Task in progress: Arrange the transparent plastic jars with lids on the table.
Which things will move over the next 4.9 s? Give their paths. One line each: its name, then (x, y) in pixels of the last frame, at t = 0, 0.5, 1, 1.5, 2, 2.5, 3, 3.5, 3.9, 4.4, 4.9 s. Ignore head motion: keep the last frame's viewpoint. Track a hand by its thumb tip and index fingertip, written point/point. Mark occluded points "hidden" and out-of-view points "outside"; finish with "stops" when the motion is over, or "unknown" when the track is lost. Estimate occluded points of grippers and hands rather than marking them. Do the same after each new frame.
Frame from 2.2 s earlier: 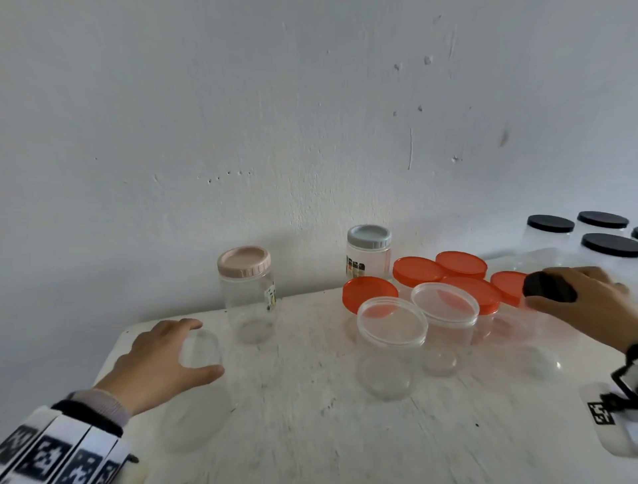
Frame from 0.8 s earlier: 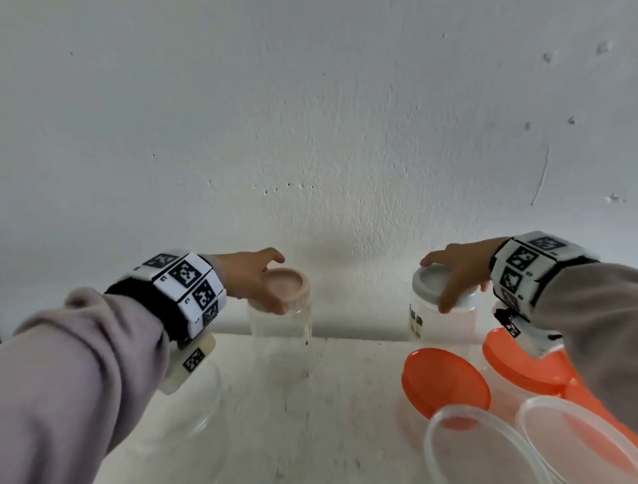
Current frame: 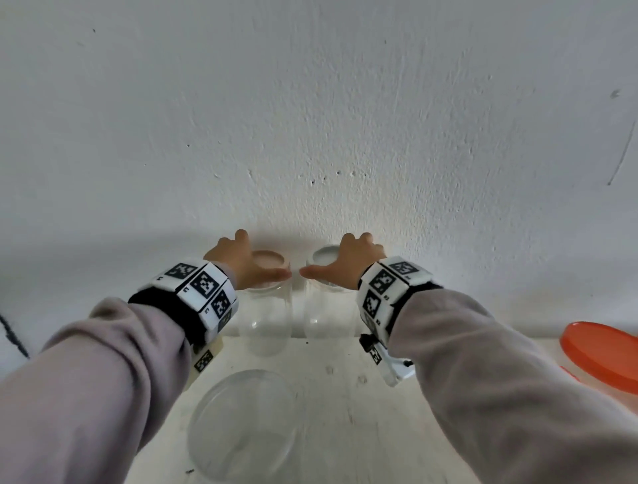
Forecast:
clear jar with pale blue lid: (331, 295) (319, 302) (314, 303) (317, 291) stops
clear jar with transparent lid: (245, 434) (245, 434) (245, 434) (245, 434) (276, 429) (377, 347) (385, 320) (380, 319) (380, 318) (372, 317) (372, 317)
clear jar with transparent lid: outside outside outside outside outside (451, 351) (439, 319) (427, 320) (426, 317) (440, 319) (438, 317)
left hand: (293, 272)/(244, 244) (280, 286)/(245, 273) (278, 285)/(238, 255) (253, 424)/(280, 324) (296, 473)/(306, 348) (403, 363)/(378, 302) (415, 320)/(379, 286) (405, 310)/(378, 289) (405, 309)/(383, 290) (488, 336)/(475, 299) outside
right hand: (299, 271)/(342, 248) (295, 285)/(332, 257) (291, 288)/(331, 251) (439, 345)/(433, 268) outside/(554, 423) (444, 366)/(451, 306) (423, 327)/(432, 303) (403, 306)/(435, 286) (407, 311)/(431, 286) (545, 293)/(549, 263) outside

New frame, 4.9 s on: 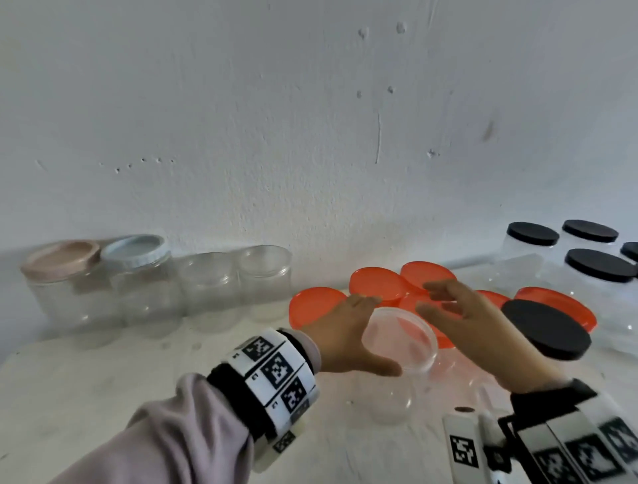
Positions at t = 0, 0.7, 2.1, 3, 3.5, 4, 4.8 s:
clear jar with transparent lid: (395, 363) (332, 291) (232, 225) (227, 230) stops
short jar with orange lid: (316, 314) (316, 314) (316, 314) (324, 314) (321, 290) (319, 275) (321, 279)
short jar with orange lid: (377, 291) (377, 291) (377, 291) (378, 303) (372, 288) (363, 272) (365, 270)
short jar with orange lid: (431, 319) (426, 328) (392, 261) (382, 259) (376, 249) (366, 236) (370, 231)
left hand: (400, 371)/(383, 294) (334, 291)/(310, 212) (277, 242)/(251, 196) (342, 327)/(302, 286) (339, 293)/(293, 271) (327, 274)/(290, 267) (401, 311)/(397, 290)
right hand: (413, 303)/(418, 284) (403, 322)/(425, 293) (372, 264)/(403, 216) (372, 308)/(407, 284) (366, 289)/(397, 273) (361, 272)/(385, 265) (457, 306)/(454, 269)

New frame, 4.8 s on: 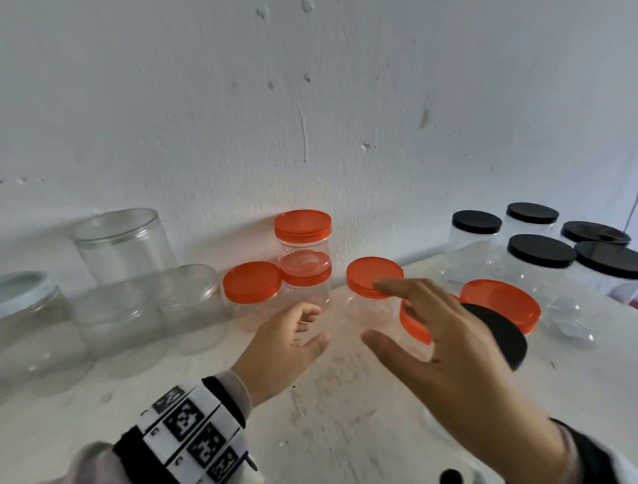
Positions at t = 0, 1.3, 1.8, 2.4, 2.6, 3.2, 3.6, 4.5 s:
short jar with orange lid: (415, 327) (433, 318) (285, 253) (255, 247) (254, 248) (247, 253) stops
short jar with orange lid: (501, 309) (501, 309) (501, 309) (501, 309) (501, 309) (501, 309) (505, 315) (379, 236)
tall jar with black lid: (493, 349) (438, 223) (402, 231) (396, 234) (396, 233) (430, 224) stops
left hand: (330, 332)/(327, 306) (431, 338)/(385, 269) (301, 261)/(243, 222) (273, 242)/(227, 222) (271, 239)/(225, 222) (377, 243)/(359, 216) (402, 290)/(342, 255) (399, 285)/(349, 263)
right hand: (360, 338)/(361, 289) (426, 216)/(444, 187) (391, 230)/(410, 200) (385, 226)/(405, 204) (385, 225)/(403, 204) (451, 262)/(447, 237) (478, 333)/(461, 278) (356, 249)/(364, 214)

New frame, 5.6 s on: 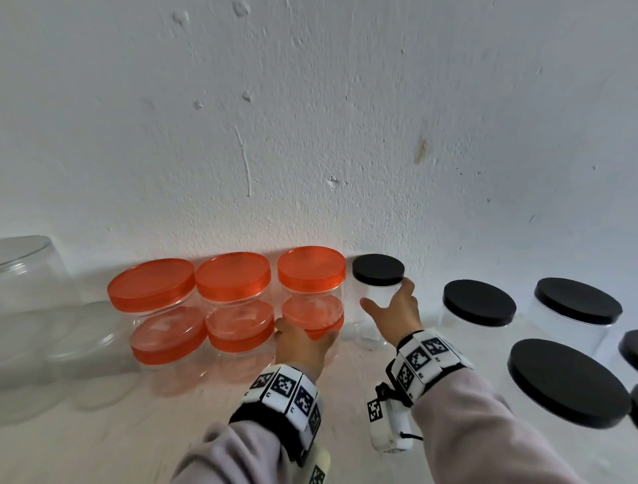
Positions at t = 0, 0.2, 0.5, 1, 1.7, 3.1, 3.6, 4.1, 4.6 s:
tall jar with black lid: (376, 297) (371, 299) (370, 299) (377, 278) stops
tall jar with black lid: (472, 331) (472, 331) (472, 331) (472, 331) (472, 331) (472, 331) (490, 337) (430, 296) (425, 294)
tall jar with black lid: (553, 411) (553, 411) (553, 411) (553, 411) (607, 456) (399, 335) (397, 338) (395, 333) (395, 333)
tall jar with black lid: outside outside outside outside outside (450, 426) (451, 421) stops
left hand: (336, 328)/(284, 321) (334, 328)/(285, 322) (325, 331)/(285, 327) (351, 364)/(323, 328) (632, 458)/(522, 324) (404, 323)/(366, 289) stops
right hand: (363, 298)/(401, 279) (360, 299)/(397, 279) (359, 300)/(406, 277) (441, 367)/(465, 306) outside (447, 434)/(424, 331) (464, 321)/(482, 278) (412, 283)/(431, 262) (414, 283)/(429, 254)

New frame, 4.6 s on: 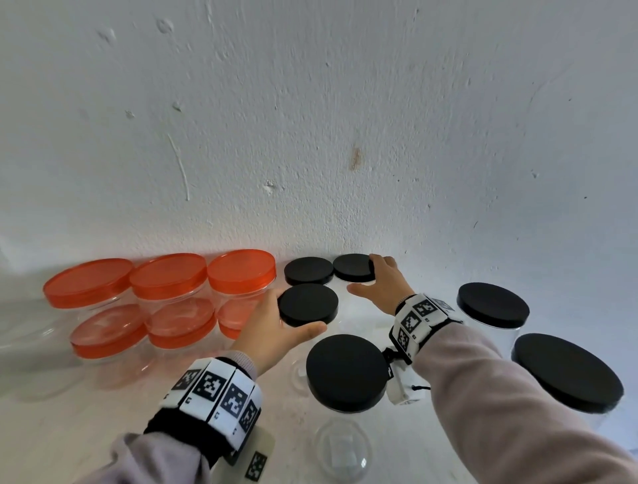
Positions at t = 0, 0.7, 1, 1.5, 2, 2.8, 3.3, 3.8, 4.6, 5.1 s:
tall jar with black lid: (486, 327) (486, 327) (486, 327) (486, 327) (486, 327) (486, 327) (486, 327) (486, 327) (486, 327) (468, 332)
tall jar with black lid: (307, 332) (311, 335) (313, 338) (314, 338) (312, 337) (310, 337) (310, 337) (323, 340) (327, 338) (329, 339)
tall jar with black lid: (560, 394) (560, 394) (560, 394) (502, 397) (409, 302) (396, 288) (422, 279) stops
tall jar with black lid: (345, 407) (345, 407) (345, 407) (345, 407) (345, 407) (345, 407) (345, 407) (369, 362) (376, 329) (379, 330)
left hand: (325, 324)/(294, 292) (322, 325)/(298, 301) (322, 324)/(300, 298) (323, 325)/(301, 299) (324, 325)/(293, 293) (325, 324)/(294, 292) (325, 324)/(296, 297) (337, 323)/(305, 293) (341, 319)/(297, 279) (339, 318)/(306, 285)
right hand: (350, 285)/(370, 257) (372, 292)/(382, 249) (496, 373)/(504, 309) (477, 387)/(491, 326) (393, 286)/(415, 261) (388, 276)/(409, 257) (348, 293)/(357, 259) (354, 348)/(366, 300) (377, 303)/(398, 259) (446, 305)/(469, 296)

